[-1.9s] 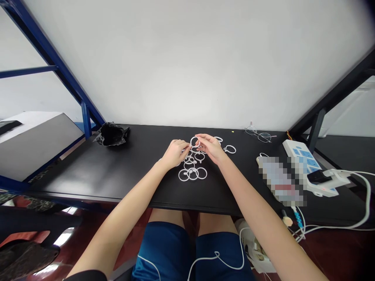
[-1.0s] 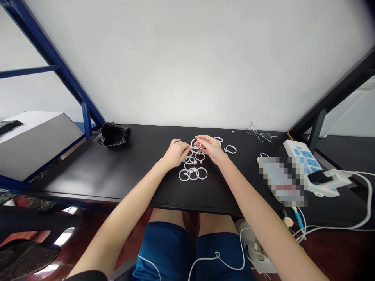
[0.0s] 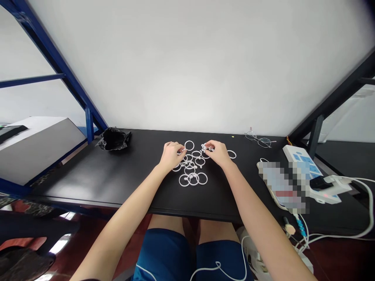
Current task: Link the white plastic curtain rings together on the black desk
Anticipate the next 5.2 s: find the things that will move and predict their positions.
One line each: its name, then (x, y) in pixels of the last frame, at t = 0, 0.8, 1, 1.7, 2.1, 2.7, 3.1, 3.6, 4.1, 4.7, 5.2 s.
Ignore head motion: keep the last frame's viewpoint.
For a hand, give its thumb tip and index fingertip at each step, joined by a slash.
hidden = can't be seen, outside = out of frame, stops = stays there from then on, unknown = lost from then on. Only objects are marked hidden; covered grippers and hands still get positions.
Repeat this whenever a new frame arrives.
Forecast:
white plastic curtain ring: (207, 148) (205, 145) (194, 151) (192, 156) (191, 157) (190, 154) (190, 147) stops
left hand: (185, 150)/(185, 151) (190, 152)/(187, 149) (192, 150)/(192, 144) (193, 152)/(194, 152) (193, 153)/(193, 153) (192, 148)/(193, 149) (188, 145)/(187, 145) (186, 154)/(186, 154) (188, 153)/(185, 155) stops
right hand: (207, 150)/(205, 147) (206, 142)/(207, 143) (195, 147)/(198, 148) (191, 154)/(192, 154) (190, 155)/(192, 155) (190, 152)/(191, 153) (202, 143)/(202, 144) (212, 150)/(205, 145) (211, 146)/(206, 145) (213, 147)/(210, 146) (212, 146)/(210, 147)

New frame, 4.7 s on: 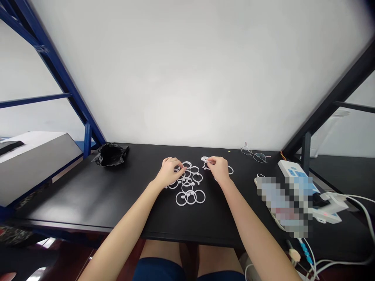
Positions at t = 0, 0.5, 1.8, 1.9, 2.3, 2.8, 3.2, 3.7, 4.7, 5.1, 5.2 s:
white plastic curtain ring: (206, 159) (209, 158) (188, 167) stops
left hand: (186, 168)/(183, 170) (185, 167)/(183, 169) (188, 163)/(189, 165) (188, 164)/(189, 165) (188, 163)/(187, 166) (187, 164)/(188, 166) (188, 165)/(187, 167) (188, 164)/(186, 165) (183, 172)/(184, 171) stops
right hand: (209, 163)/(206, 161) (209, 162)/(207, 163) (184, 170)/(183, 166) (184, 170)/(182, 166) (183, 171)/(181, 168) (183, 172)/(182, 168) (183, 172)/(182, 169) (184, 169)/(186, 163) (211, 162)/(206, 156) (210, 164)/(204, 161) (210, 164)/(204, 161)

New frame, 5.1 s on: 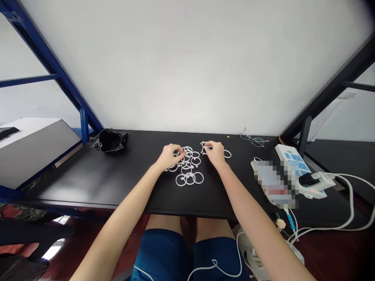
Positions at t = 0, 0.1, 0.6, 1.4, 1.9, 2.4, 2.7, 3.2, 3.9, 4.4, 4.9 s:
white plastic curtain ring: (206, 146) (206, 146) (207, 146) (188, 149) (185, 148) (184, 152) (184, 152) (184, 153) (183, 153) (180, 150) hidden
left hand: (185, 154)/(184, 155) (185, 153)/(184, 155) (184, 152)/(182, 154) (188, 149)/(188, 143) (187, 150)/(187, 144) (187, 152)/(187, 148) (188, 153)/(188, 149) (188, 155)/(189, 150) (189, 157)/(189, 151) (188, 153)/(184, 146) (187, 156)/(184, 149)
right hand: (209, 149)/(204, 146) (209, 149)/(204, 146) (210, 149)/(204, 146) (186, 153)/(186, 156) (188, 150)/(187, 147) (185, 151)/(185, 151) (185, 152)/(185, 152) (186, 152)/(185, 152) (186, 151)/(186, 154) (202, 138)/(203, 139) (207, 151)/(203, 150)

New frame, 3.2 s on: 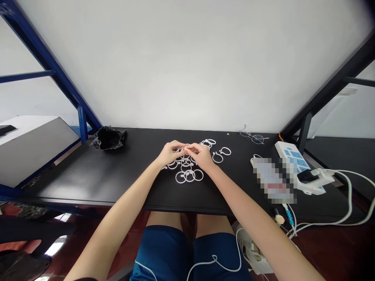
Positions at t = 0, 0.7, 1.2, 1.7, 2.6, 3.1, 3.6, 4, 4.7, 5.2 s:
white plastic curtain ring: hidden hidden (204, 145) (204, 145) (202, 142) (190, 145) (188, 147) (188, 148) (185, 149) hidden
right hand: (185, 150)/(185, 149) (186, 148)/(186, 151) (202, 135)/(202, 137) (207, 148)/(202, 147) (201, 141)/(202, 142) (188, 143)/(186, 147) (187, 145)/(185, 149) (187, 147)/(189, 147) (199, 136)/(198, 139) (206, 149)/(202, 145)

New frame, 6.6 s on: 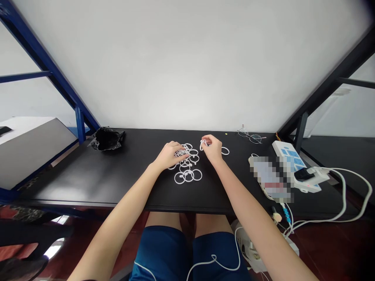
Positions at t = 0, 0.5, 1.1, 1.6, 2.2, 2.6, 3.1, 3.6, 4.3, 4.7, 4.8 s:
white plastic curtain ring: (203, 144) (191, 145) (186, 147) (185, 148) (187, 147) hidden hidden hidden hidden hidden hidden
white plastic curtain ring: hidden hidden hidden hidden hidden (198, 146) (198, 146) (182, 149) (179, 151) stops
left hand: (188, 156)/(186, 152) (190, 156)/(187, 140) (183, 150)/(184, 150) (183, 145)/(181, 150) (182, 144)/(178, 153) (187, 153)/(182, 151) (189, 154)/(185, 150) (180, 141)/(184, 140) (183, 150)/(186, 147) (180, 153)/(175, 157) (180, 153)/(175, 157)
right hand: (204, 143)/(202, 139) (194, 141)/(196, 139) (188, 143)/(189, 144) (186, 144)/(187, 148) (196, 139)/(196, 143) (200, 149)/(197, 142) (198, 147)/(196, 149) (178, 154)/(176, 156) (179, 153)/(178, 150) (179, 153)/(177, 155) (179, 153)/(178, 156)

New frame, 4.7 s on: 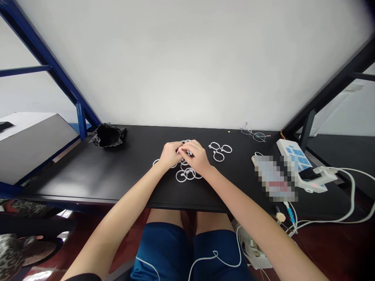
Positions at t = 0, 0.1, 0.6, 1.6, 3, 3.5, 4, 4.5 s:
white plastic curtain ring: (214, 145) (214, 145) (209, 144) (200, 142) (193, 147) (190, 143) hidden hidden
white plastic curtain ring: (219, 156) (219, 156) (219, 156) (219, 156) (219, 156) (219, 156) (215, 155) (192, 145)
left hand: (182, 150)/(177, 154) (182, 150)/(177, 154) (187, 147)/(182, 150) (190, 148)/(187, 143) (196, 154)/(196, 144) (188, 151)/(186, 144) (189, 154)/(185, 147) (193, 151)/(193, 142)
right hand: (181, 150)/(180, 153) (181, 150)/(180, 153) (198, 139)/(196, 141) (198, 142)/(198, 138) (192, 146)/(197, 144) (208, 143)/(207, 142) (216, 154)/(215, 150) (190, 144)/(191, 141)

